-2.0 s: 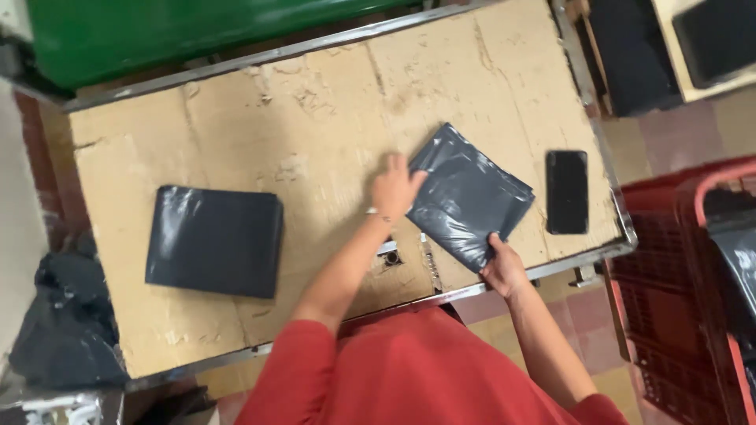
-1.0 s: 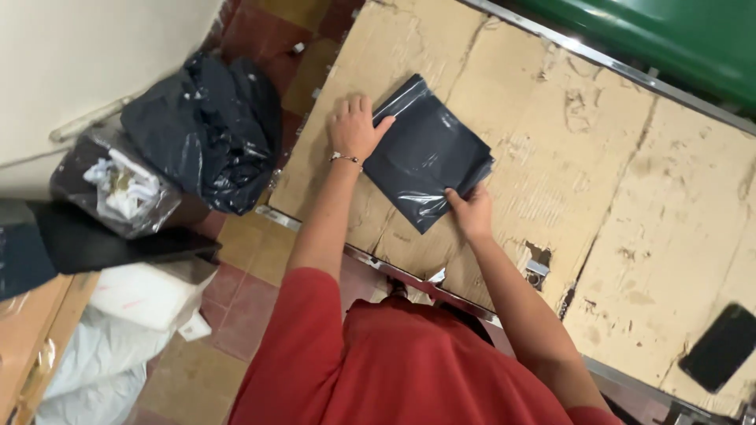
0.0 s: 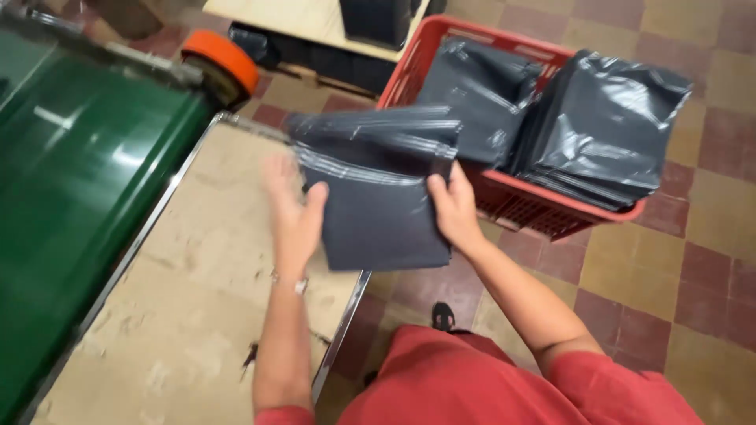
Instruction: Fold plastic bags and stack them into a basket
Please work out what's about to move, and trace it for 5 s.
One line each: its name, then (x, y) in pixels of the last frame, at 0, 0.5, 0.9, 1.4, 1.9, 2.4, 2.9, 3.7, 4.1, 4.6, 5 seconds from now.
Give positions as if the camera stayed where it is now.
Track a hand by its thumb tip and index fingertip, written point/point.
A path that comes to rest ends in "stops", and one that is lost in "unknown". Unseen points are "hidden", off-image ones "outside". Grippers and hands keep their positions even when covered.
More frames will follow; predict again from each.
black plastic bag: (378, 192) (469, 101) (461, 94) (475, 91) (475, 91) hidden hidden hidden hidden hidden hidden
black plastic bag: hidden hidden hidden hidden hidden outside (31, 209) (154, 227) stops
left hand: (319, 184)/(274, 162) (427, 88)/(417, 89) (437, 83)/(429, 82) (484, 111)/(441, 83) (294, 199)/(286, 191) (37, 394)/(62, 382) outside/(41, 419) outside outside outside outside
right hand: (430, 175)/(425, 163) (502, 100)/(512, 87) (485, 67)/(494, 40) (454, 69)/(457, 41) (370, 81)/(374, 78) (151, 220)/(146, 233) (158, 219)/(168, 223) (247, 408)/(232, 417) (155, 358)/(166, 337) (211, 363)/(214, 346) (141, 362)/(139, 338)

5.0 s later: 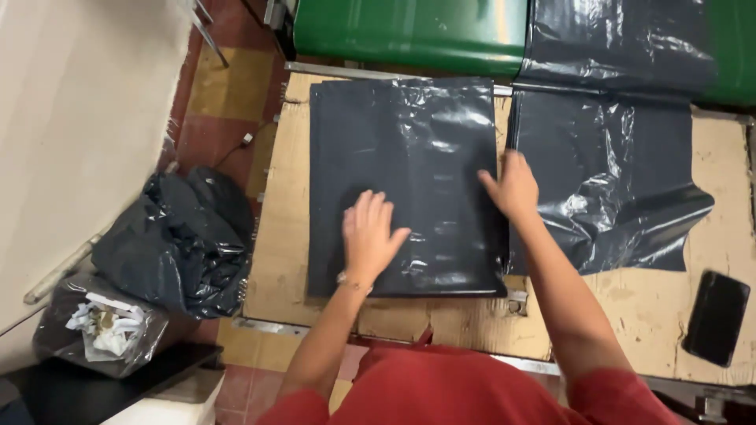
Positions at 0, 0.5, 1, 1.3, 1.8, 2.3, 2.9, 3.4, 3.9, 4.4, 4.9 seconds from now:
black plastic bag: (405, 187) (405, 181) (412, 236) (411, 241) (405, 254) (445, 256) (406, 230) stops
black plastic bag: (612, 130) (612, 130) (612, 130) (612, 130) (612, 130) (612, 130) (600, 172) (620, 167) (641, 137) (695, 331) (543, 220)
left hand: (404, 231)/(387, 205) (425, 203)/(418, 181) (296, 174)/(323, 176) (329, 219)/(308, 202) (373, 336)/(367, 335) (388, 234)/(374, 239) (425, 221)/(418, 194) (512, 268)/(540, 221) (551, 223)/(555, 217) outside/(649, 423) (493, 156)/(480, 152)
right hand: (481, 175)/(503, 163) (464, 114)/(478, 103) (483, 258)/(487, 257) (498, 281)/(485, 264) (385, 323)/(380, 299) (472, 288)/(456, 288) (692, 238)/(711, 233) (750, 180)/outside outside outside (648, 176)/(655, 174)

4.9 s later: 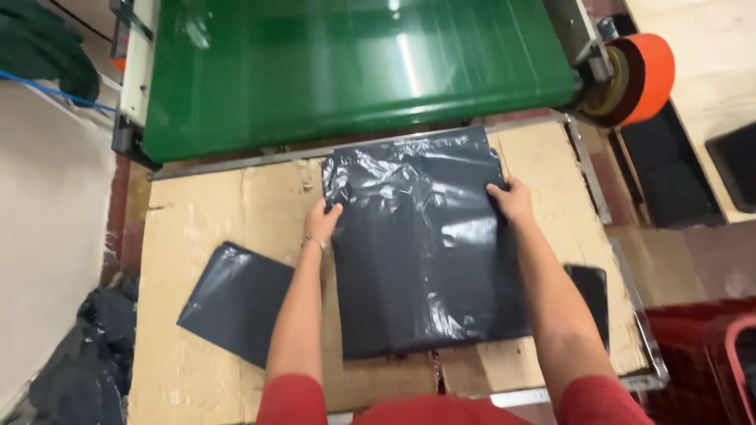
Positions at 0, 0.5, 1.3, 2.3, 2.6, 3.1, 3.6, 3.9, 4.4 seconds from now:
black plastic bag: (425, 246) (430, 236) (445, 242) (451, 281) (479, 307) (504, 300) (501, 291) (286, 281) (293, 283)
left hand: (343, 205)/(335, 204) (395, 215)/(381, 194) (372, 220)/(399, 215) (410, 352)/(404, 350) (461, 326)/(460, 330) (462, 272)/(445, 265) (393, 340)/(376, 324) (214, 287)/(195, 297) (234, 280)/(219, 274)
right hand: (485, 186)/(493, 182) (479, 178)/(510, 164) (509, 194)/(511, 181) (452, 365)/(440, 319) (460, 380)/(450, 365) (530, 342)/(511, 341) (465, 313)/(471, 297) (311, 323)/(317, 313) (305, 321)/(312, 308)

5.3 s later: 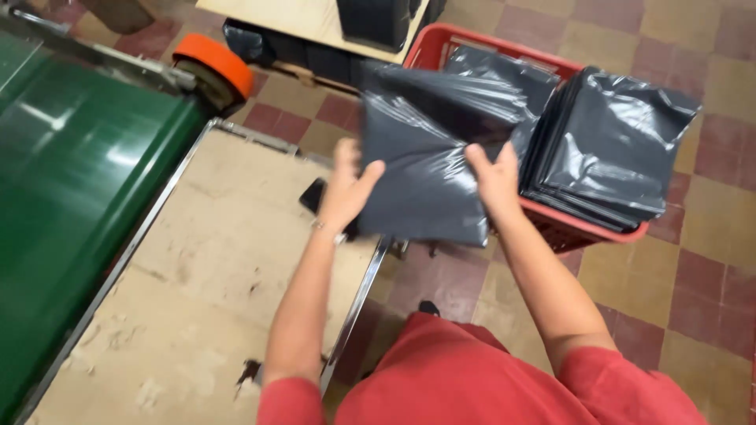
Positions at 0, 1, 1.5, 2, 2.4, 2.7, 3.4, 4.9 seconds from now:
black plastic bag: (431, 156) (485, 134) (485, 134) (485, 134) hidden hidden hidden hidden
left hand: (382, 162)/(348, 140) (476, 175)/(466, 118) (476, 167)/(466, 115) (386, 305)/(371, 273) outside/(270, 422) outside outside (78, 406)/(83, 406)
right hand: (469, 146)/(478, 142) (468, 68)/(473, 36) (464, 68)/(470, 38) (424, 81)/(433, 43) (256, 311)/(242, 291) (235, 347)/(230, 319) (233, 346)/(226, 320) (165, 269)/(169, 265)

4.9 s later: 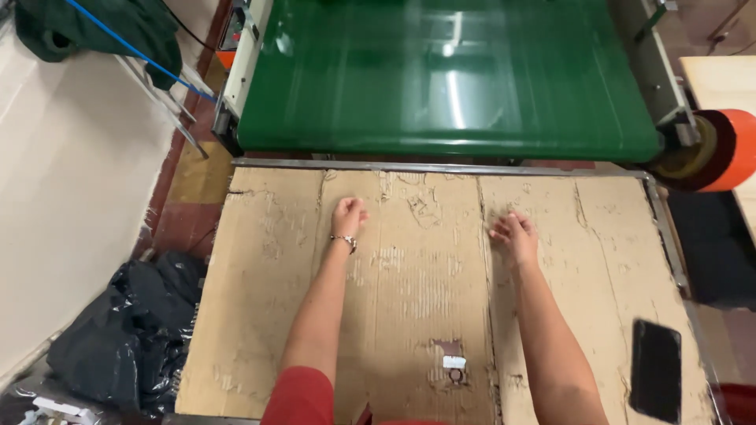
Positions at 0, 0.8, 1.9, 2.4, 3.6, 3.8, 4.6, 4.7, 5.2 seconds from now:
black plastic bag: hidden (339, 110) (344, 273) (337, 303) (343, 332) outside (352, 260) (350, 263) (337, 278)
black plastic bag: hidden (506, 106) (509, 270) stops
left hand: (361, 198)/(358, 200) (328, 173)/(336, 180) (356, 232)/(361, 221) (328, 372)/(333, 366) outside outside (266, 250)/(260, 260) (262, 249)/(255, 260) (287, 384)/(272, 383)
right hand: (510, 213)/(510, 212) (509, 174)/(502, 182) (421, 356)/(429, 328) (427, 342)/(419, 340) (442, 375)/(433, 350) outside (407, 197)/(413, 196) (409, 197)/(415, 195) (446, 342)/(458, 334)

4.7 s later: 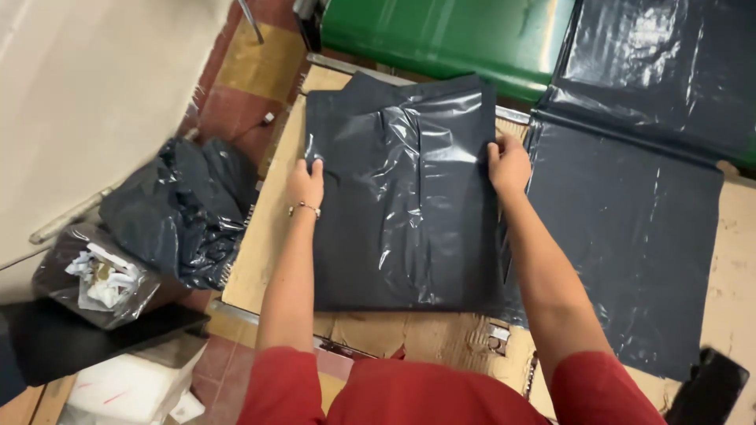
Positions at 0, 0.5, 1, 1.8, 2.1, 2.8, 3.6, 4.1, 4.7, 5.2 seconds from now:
black plastic bag: (404, 197) (397, 211) (397, 206) (401, 176) (396, 185) (400, 250) (405, 256) (405, 272) (417, 284) (450, 295)
left hand: (319, 160)/(309, 169) (322, 299)/(307, 293) (380, 133)/(387, 125) (398, 119)/(391, 88) (422, 205)/(417, 167) (295, 194)/(333, 190) (309, 251)/(316, 246) (334, 331)/(327, 315) (361, 363)/(358, 363) (403, 246)/(414, 278)
right hand: (493, 143)/(499, 142) (486, 304)/(500, 300) (407, 227)/(411, 198) (425, 179)/(435, 153) (454, 142)/(482, 125) (474, 261)/(479, 250) (512, 255)/(510, 243) (492, 332)/(487, 320) (383, 362)/(386, 317) (474, 351)/(462, 344)

